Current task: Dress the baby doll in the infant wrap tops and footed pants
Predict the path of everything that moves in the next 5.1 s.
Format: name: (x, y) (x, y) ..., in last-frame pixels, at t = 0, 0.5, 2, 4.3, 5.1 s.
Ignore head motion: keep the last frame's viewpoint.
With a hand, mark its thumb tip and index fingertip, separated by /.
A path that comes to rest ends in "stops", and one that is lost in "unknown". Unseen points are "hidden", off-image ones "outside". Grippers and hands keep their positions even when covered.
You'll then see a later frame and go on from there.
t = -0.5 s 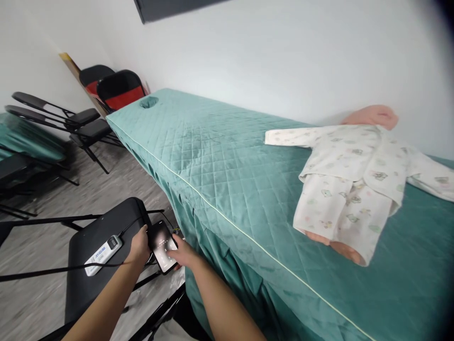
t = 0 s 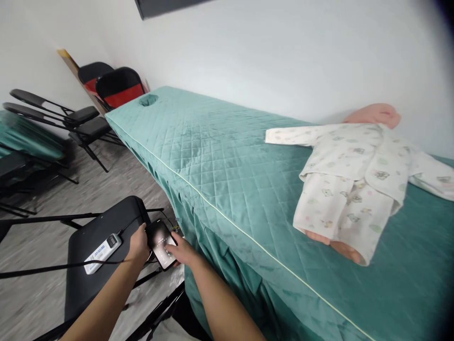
left hand: (148, 222)/(150, 226) (148, 225)/(150, 227) (154, 228)/(152, 222) (137, 240)/(157, 232) unknown
right hand: (166, 247)/(169, 230) (169, 256)/(165, 235) (169, 241)/(168, 234) (170, 240)/(170, 245) (198, 252)/(192, 252)

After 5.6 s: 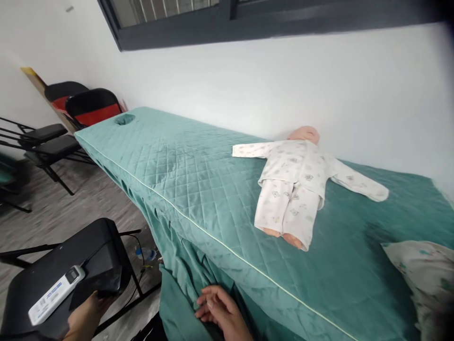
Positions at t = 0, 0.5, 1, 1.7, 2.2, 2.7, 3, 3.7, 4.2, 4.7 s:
white printed infant top: (298, 164) (298, 164) (302, 170) (298, 173) (300, 175) (303, 172) (301, 172) (303, 173) (303, 168) (303, 167)
right hand: (209, 295)/(201, 294) (328, 243)/(315, 244) (317, 152)/(315, 148) (314, 152)/(310, 147) (314, 150)/(308, 147) (317, 159)/(313, 155) (316, 157)/(310, 154) (319, 163)/(318, 162) (315, 168)/(312, 166) (312, 169)/(308, 169)

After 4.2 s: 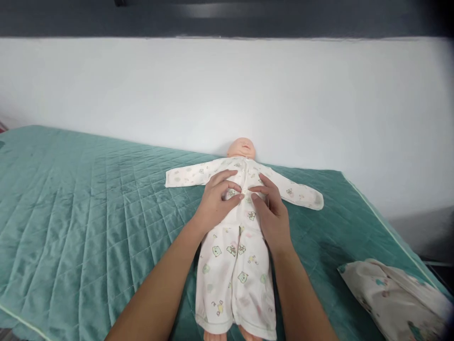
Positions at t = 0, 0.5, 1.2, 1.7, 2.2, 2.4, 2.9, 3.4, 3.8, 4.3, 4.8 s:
white printed infant top: (243, 191) (242, 191) (242, 192) (243, 192) (242, 192) (242, 192) (240, 191) (241, 190) (242, 189) (244, 190) (271, 196)
right hand: (254, 194)/(251, 190) (251, 196)/(247, 195) (250, 197)/(248, 190) (250, 197)/(247, 194) (247, 200)/(243, 193) (247, 200)/(242, 192) (245, 205)/(233, 192) (245, 205)/(235, 194) (249, 200)/(240, 194) (245, 199)/(245, 197) (285, 192)/(280, 196)

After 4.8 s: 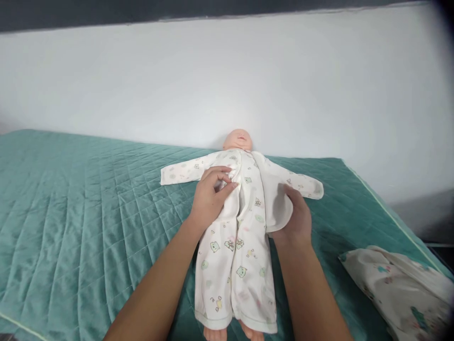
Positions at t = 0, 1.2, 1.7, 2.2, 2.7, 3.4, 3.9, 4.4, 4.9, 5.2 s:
baby doll: (238, 140) (238, 140) (238, 140) (238, 140) (236, 139) (240, 140) (256, 134) (242, 141) stops
white printed infant top: (268, 188) (273, 187) (266, 185) (276, 183) (197, 196) (202, 198) (206, 191) (206, 199) (199, 194) (278, 206)
left hand: (234, 182)/(231, 184) (180, 169)/(179, 163) (207, 167)/(214, 157) (191, 165)/(203, 158) (196, 164)/(202, 157) (194, 163)/(199, 158) (186, 168)/(193, 161) (196, 170)/(198, 161) (191, 169)/(193, 159) (199, 172)/(206, 160)

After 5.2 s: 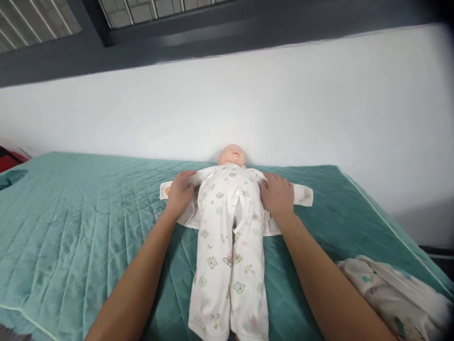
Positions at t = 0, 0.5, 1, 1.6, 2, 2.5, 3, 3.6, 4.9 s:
baby doll: (232, 155) (232, 155) (225, 155) (220, 153) (213, 150) (215, 155) (218, 158) (212, 161) (212, 161)
white printed infant top: (268, 216) (270, 209) (267, 205) (266, 204) (263, 202) (266, 206) (268, 208) (266, 214) (266, 214)
white printed infant pants: (230, 244) (230, 244) (230, 244) (230, 244) (230, 244) (230, 244) (230, 244) (218, 246) (218, 266)
left hand: (193, 184)/(199, 173) (264, 184)/(265, 185) (249, 186)/(258, 180) (253, 178)/(258, 173) (242, 171)/(249, 167) (247, 179)/(253, 174) (253, 184)/(253, 178) (213, 172)/(212, 170) (195, 190)/(194, 210)
right hand: (268, 181)/(265, 176) (272, 181)/(270, 178) (282, 182)/(276, 183) (284, 182)/(277, 181) (284, 181)/(280, 176) (288, 182)/(290, 171) (283, 178)/(279, 172) (236, 183)/(238, 174) (223, 211)/(236, 215)

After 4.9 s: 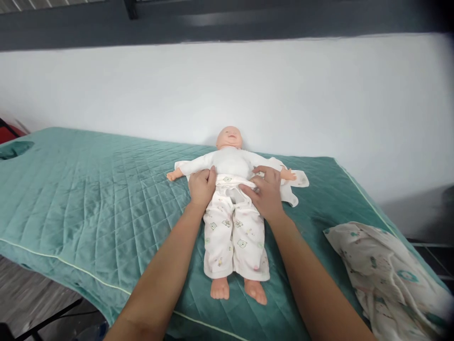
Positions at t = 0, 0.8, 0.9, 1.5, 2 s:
left hand: (214, 167)/(211, 184) (211, 166)/(209, 182) (211, 166)/(208, 182) (210, 182)/(204, 198) (213, 197)/(210, 195)
right hand: (240, 184)/(249, 189) (248, 196)/(266, 210) (246, 197)/(262, 210) (242, 206)/(252, 210) (243, 199)/(256, 211)

